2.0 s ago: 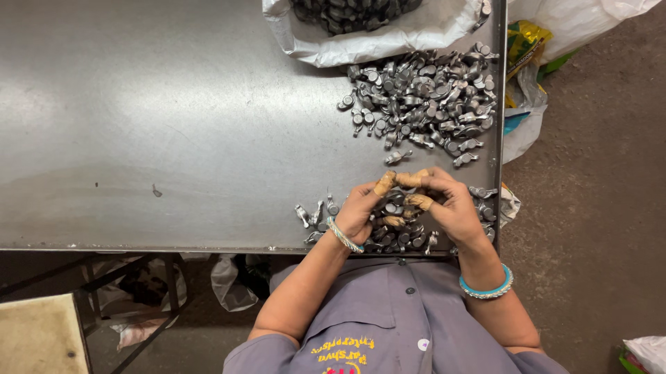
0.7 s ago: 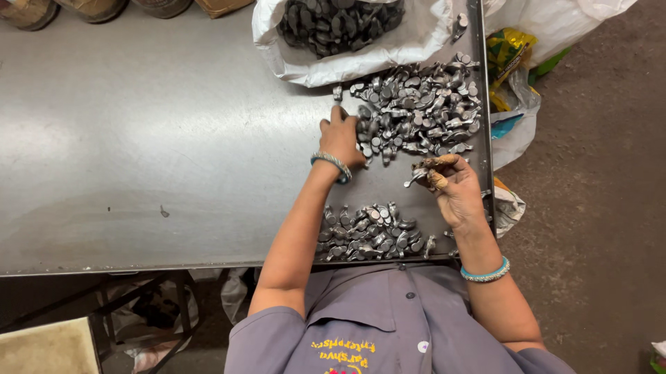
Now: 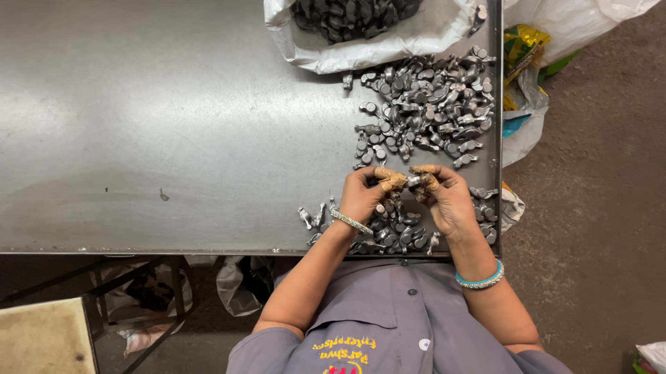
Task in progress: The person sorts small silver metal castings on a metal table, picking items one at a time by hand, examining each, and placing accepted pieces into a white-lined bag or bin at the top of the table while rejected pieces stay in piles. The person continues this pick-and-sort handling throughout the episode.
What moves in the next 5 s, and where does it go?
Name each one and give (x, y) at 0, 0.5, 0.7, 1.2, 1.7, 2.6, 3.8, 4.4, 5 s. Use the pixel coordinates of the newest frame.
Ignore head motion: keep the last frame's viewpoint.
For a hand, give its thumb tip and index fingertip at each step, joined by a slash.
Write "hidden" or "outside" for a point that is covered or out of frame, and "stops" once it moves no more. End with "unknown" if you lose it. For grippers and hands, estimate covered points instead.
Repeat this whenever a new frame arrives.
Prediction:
small silver metal casting: hidden hidden (408, 159) (422, 170) hidden hidden hidden hidden hidden
handful of silver metal castings: hidden hidden hidden hidden hidden (378, 183) (387, 193) (357, 184) (383, 195)
left hand: (396, 180)/(398, 179) (376, 162)/(379, 162) (364, 167)/(348, 147) (392, 173)/(385, 169) (369, 166)/(361, 157) (370, 148)/(390, 169) (391, 158)/(413, 170) (352, 149)/(370, 159) (400, 173)/(403, 164)
right hand: (427, 177)/(422, 171) (406, 173)/(405, 145) (399, 171)/(402, 149) (430, 180)/(429, 164) (410, 168)/(389, 150) (409, 176)/(405, 164) (446, 179)/(433, 168) (423, 172)/(425, 155) (414, 172)/(415, 161)

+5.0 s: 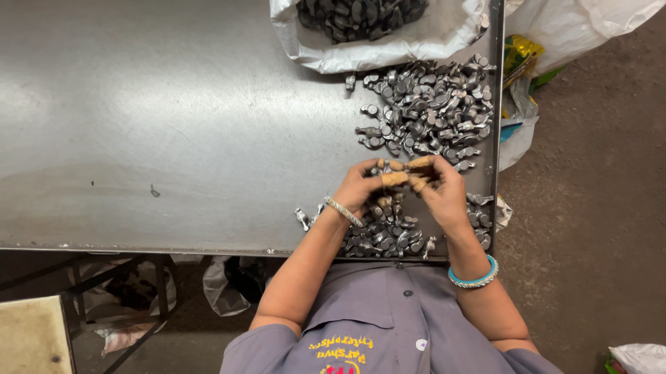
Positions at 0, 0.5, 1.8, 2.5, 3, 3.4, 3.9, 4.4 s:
handful of silver metal castings: (379, 197) (364, 69) hidden hidden hidden hidden hidden hidden
small silver metal casting: hidden hidden (417, 191) (362, 181) (364, 181) hidden hidden hidden
small silver metal casting: hidden hidden (421, 178) (411, 177) (423, 182) (426, 193) hidden hidden
left hand: (397, 176)/(399, 167) (403, 67)/(392, 28) (407, 192)/(410, 181) (353, 181)/(354, 171) (351, 183)/(353, 172) (323, 195)/(319, 188) (366, 192)/(355, 179) (373, 186)/(367, 173)
right hand: (410, 175)/(412, 165) (392, 159)/(383, 135) (434, 191)/(427, 187) (412, 188)/(413, 166) (427, 187)/(435, 168) (438, 196)/(445, 172) (430, 207)/(428, 186) (418, 197)/(416, 179)

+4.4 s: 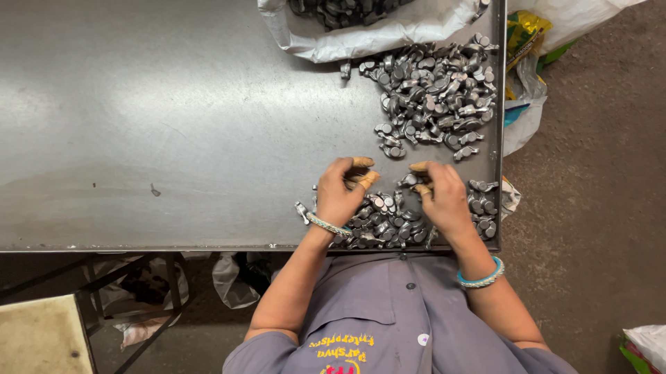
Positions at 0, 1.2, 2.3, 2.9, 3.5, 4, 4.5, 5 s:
small silver metal casting: hidden hidden hidden (390, 138) (390, 138) (399, 150) (407, 161) (400, 173)
handful of silver metal castings: hidden hidden (382, 174) (351, 161) (379, 187) (356, 175) (373, 173) (379, 188)
left hand: (374, 176)/(368, 163) (364, 167)/(362, 152) (371, 153)/(388, 163) (372, 153)/(373, 141) (393, 174)/(393, 174) (360, 151)/(371, 152) (397, 177)/(392, 165) (388, 160)/(396, 163)
right hand: (421, 186)/(419, 167) (401, 175)/(394, 146) (412, 163)/(408, 148) (411, 164)/(413, 148) (423, 160)/(421, 155) (386, 142)/(379, 130) (423, 159)/(423, 146) (415, 174)/(412, 160)

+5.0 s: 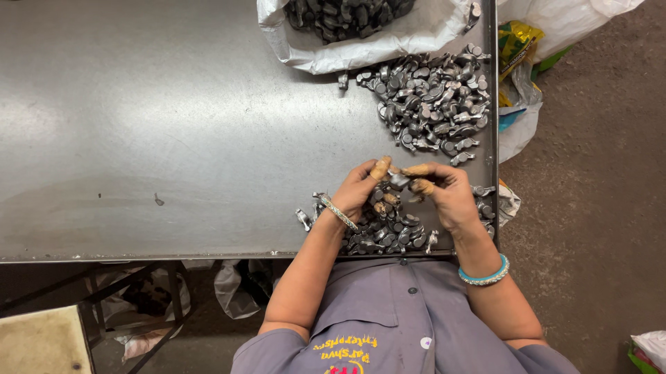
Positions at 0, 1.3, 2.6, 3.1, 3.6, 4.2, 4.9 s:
left hand: (387, 167)/(395, 170) (371, 168)/(382, 170) (406, 128)/(399, 87) (387, 155)/(390, 124) (381, 154)/(390, 157) (394, 159)/(380, 121) (378, 147)/(390, 160)
right hand: (414, 181)/(411, 166) (422, 180)/(433, 165) (423, 178)/(423, 158) (430, 179)/(436, 166) (414, 172)/(417, 155) (440, 174)/(444, 161) (413, 175)/(419, 156)

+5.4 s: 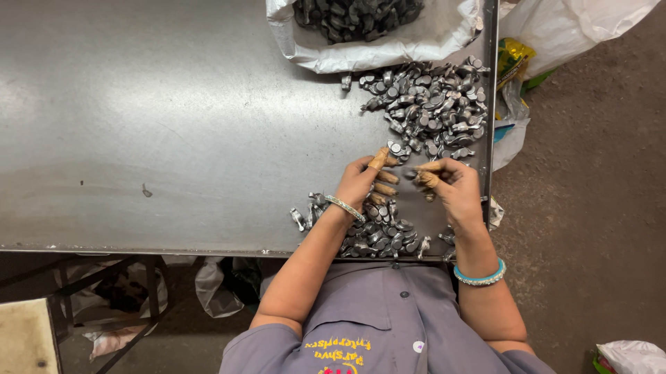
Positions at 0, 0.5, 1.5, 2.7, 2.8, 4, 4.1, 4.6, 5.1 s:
handful of silver metal castings: (373, 191) (360, 182) (371, 178) (391, 175) (390, 138) hidden hidden hidden hidden
left hand: (381, 153)/(394, 163) (375, 154)/(380, 157) (371, 145)/(388, 160) (402, 155)/(404, 148) (400, 114)/(393, 107) (389, 173)/(385, 138) (396, 170)/(386, 141) (379, 158)/(376, 149) (390, 155)/(408, 163)
right hand: (424, 175)/(421, 169) (411, 161)/(410, 149) (415, 168)/(402, 147) (413, 173)/(419, 158) (414, 166)/(424, 149) (431, 184)/(430, 169) (431, 180)/(424, 165) (412, 167)/(419, 148) (419, 177)/(421, 160)

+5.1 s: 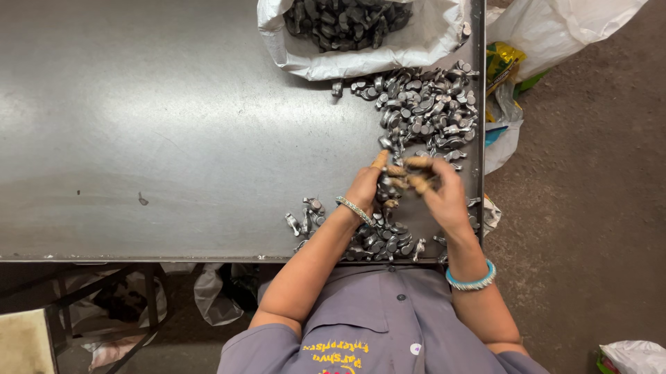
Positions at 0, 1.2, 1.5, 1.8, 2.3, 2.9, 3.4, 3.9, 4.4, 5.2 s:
handful of silver metal castings: (385, 189) (392, 194) (367, 169) (368, 154) (388, 188) (371, 185) (388, 185) hidden hidden hidden
small silver metal casting: hidden hidden hidden hidden hidden (416, 172) (409, 158) hidden hidden hidden
small silver metal casting: hidden hidden hidden hidden hidden hidden hidden hidden (406, 164) (391, 166)
left hand: (385, 159)/(403, 167) (398, 166)/(405, 178) (373, 147)/(377, 145) (384, 153)/(379, 140) (393, 147)/(406, 167) (377, 152)/(390, 164) (394, 147)/(410, 162) (409, 48)/(386, 20) (383, 165)/(393, 142) (378, 159)/(384, 159)
right hand: (414, 180)/(415, 164) (423, 181)/(423, 170) (394, 178)/(407, 156) (412, 174)/(417, 161) (421, 182)/(418, 172) (422, 178)/(429, 155) (419, 165)/(419, 149) (410, 143)/(404, 123) (415, 175)/(415, 159) (423, 176)/(423, 158)

